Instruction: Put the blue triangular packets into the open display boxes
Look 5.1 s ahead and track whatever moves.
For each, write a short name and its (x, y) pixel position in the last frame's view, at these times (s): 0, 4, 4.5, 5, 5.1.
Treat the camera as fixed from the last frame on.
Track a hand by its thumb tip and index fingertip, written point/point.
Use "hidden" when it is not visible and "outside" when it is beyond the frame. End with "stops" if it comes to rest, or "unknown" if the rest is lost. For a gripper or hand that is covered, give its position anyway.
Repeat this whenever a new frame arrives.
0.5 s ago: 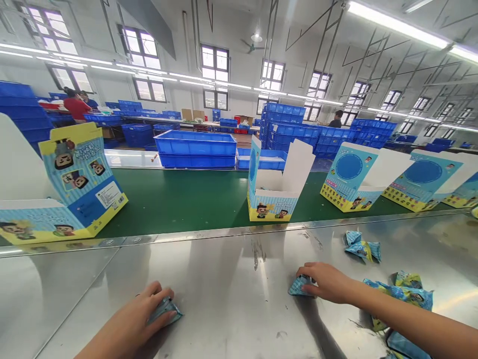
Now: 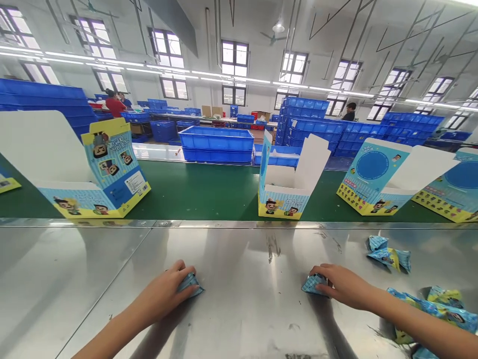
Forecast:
blue triangular packet: hidden (319, 283) (337, 305) (343, 276) (341, 271)
left hand: (196, 282)/(194, 283) (323, 294)/(314, 268) (364, 316)/(331, 289) (352, 285)/(340, 265) (347, 276)/(341, 266)

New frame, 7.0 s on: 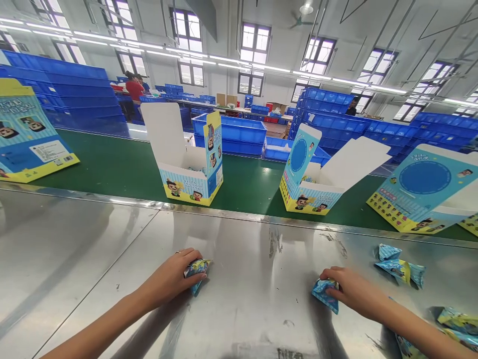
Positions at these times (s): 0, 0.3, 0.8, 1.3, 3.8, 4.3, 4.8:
blue triangular packet: (197, 272) (206, 276) (224, 273) (240, 273) hidden hidden hidden
blue triangular packet: (326, 292) (332, 290) (347, 287) (362, 287) hidden hidden hidden
left hand: (205, 271)/(202, 268) (214, 273)/(209, 272) (234, 270)/(225, 272) (248, 271)/(240, 272) unknown
right hand: (331, 286)/(321, 281) (337, 284)/(326, 279) (351, 281)/(342, 276) (369, 283)/(357, 277) unknown

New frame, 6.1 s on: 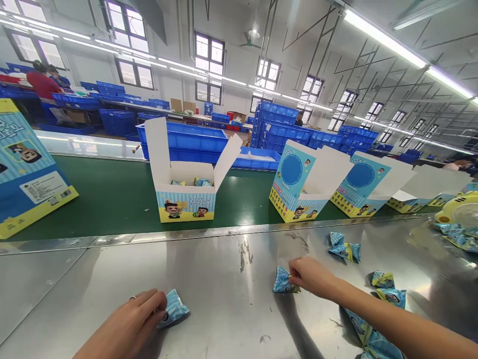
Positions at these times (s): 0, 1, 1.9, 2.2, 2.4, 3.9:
blue triangular packet: (172, 309) (207, 300) (233, 287) (244, 276) (245, 281) (289, 270)
blue triangular packet: (285, 281) (308, 276) (327, 271) (330, 260) (338, 270) (359, 260)
left hand: (164, 304)/(157, 322) (204, 293)/(197, 310) (232, 282)/(225, 297) (242, 274)/(235, 287) (242, 273)/(236, 288) (284, 264)/(285, 277)
right hand: (292, 280)/(295, 280) (315, 273)/(317, 273) (333, 269)/(335, 270) (337, 260)/(340, 261) (345, 268)/(347, 269) (364, 256)/(367, 258)

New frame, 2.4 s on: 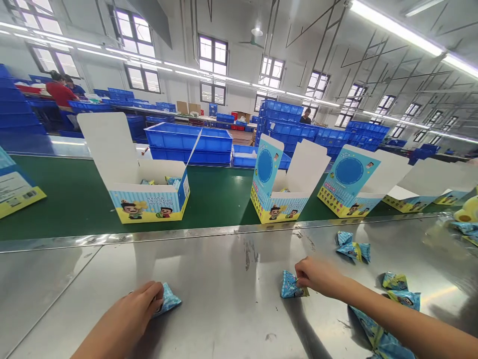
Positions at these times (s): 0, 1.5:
blue triangular packet: (167, 300) (218, 289)
blue triangular packet: (293, 286) (323, 274)
left hand: (162, 292)/(153, 309) (212, 282)/(210, 298)
right hand: (301, 285)/(303, 285) (329, 269)/(332, 272)

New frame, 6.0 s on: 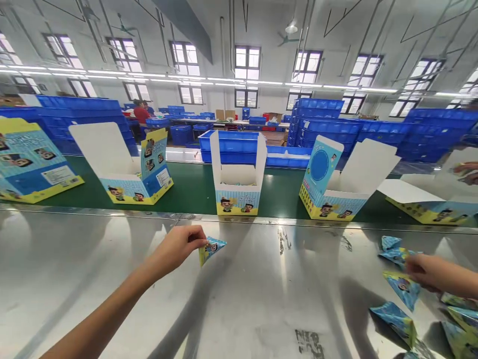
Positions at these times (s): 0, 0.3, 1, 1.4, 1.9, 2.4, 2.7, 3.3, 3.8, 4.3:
blue triangular packet: (211, 248) (245, 259) (261, 257) (279, 253) (292, 260) (306, 268) (326, 262) (366, 274) (395, 274) (404, 164)
blue triangular packet: (403, 288) (345, 257) (381, 277) (391, 284) (425, 284) (460, 287) (460, 291) outside outside outside
left hand: (211, 242)/(204, 250) (243, 247)/(235, 253) (256, 243)/(245, 250) (275, 238)/(263, 247) unknown
right hand: (399, 272)/(417, 274) (357, 249)/(355, 250) (371, 256)/(377, 262) (389, 263)/(393, 268) (411, 261)/(416, 266) (443, 276)/(437, 277) (465, 282)/(458, 283) outside outside outside

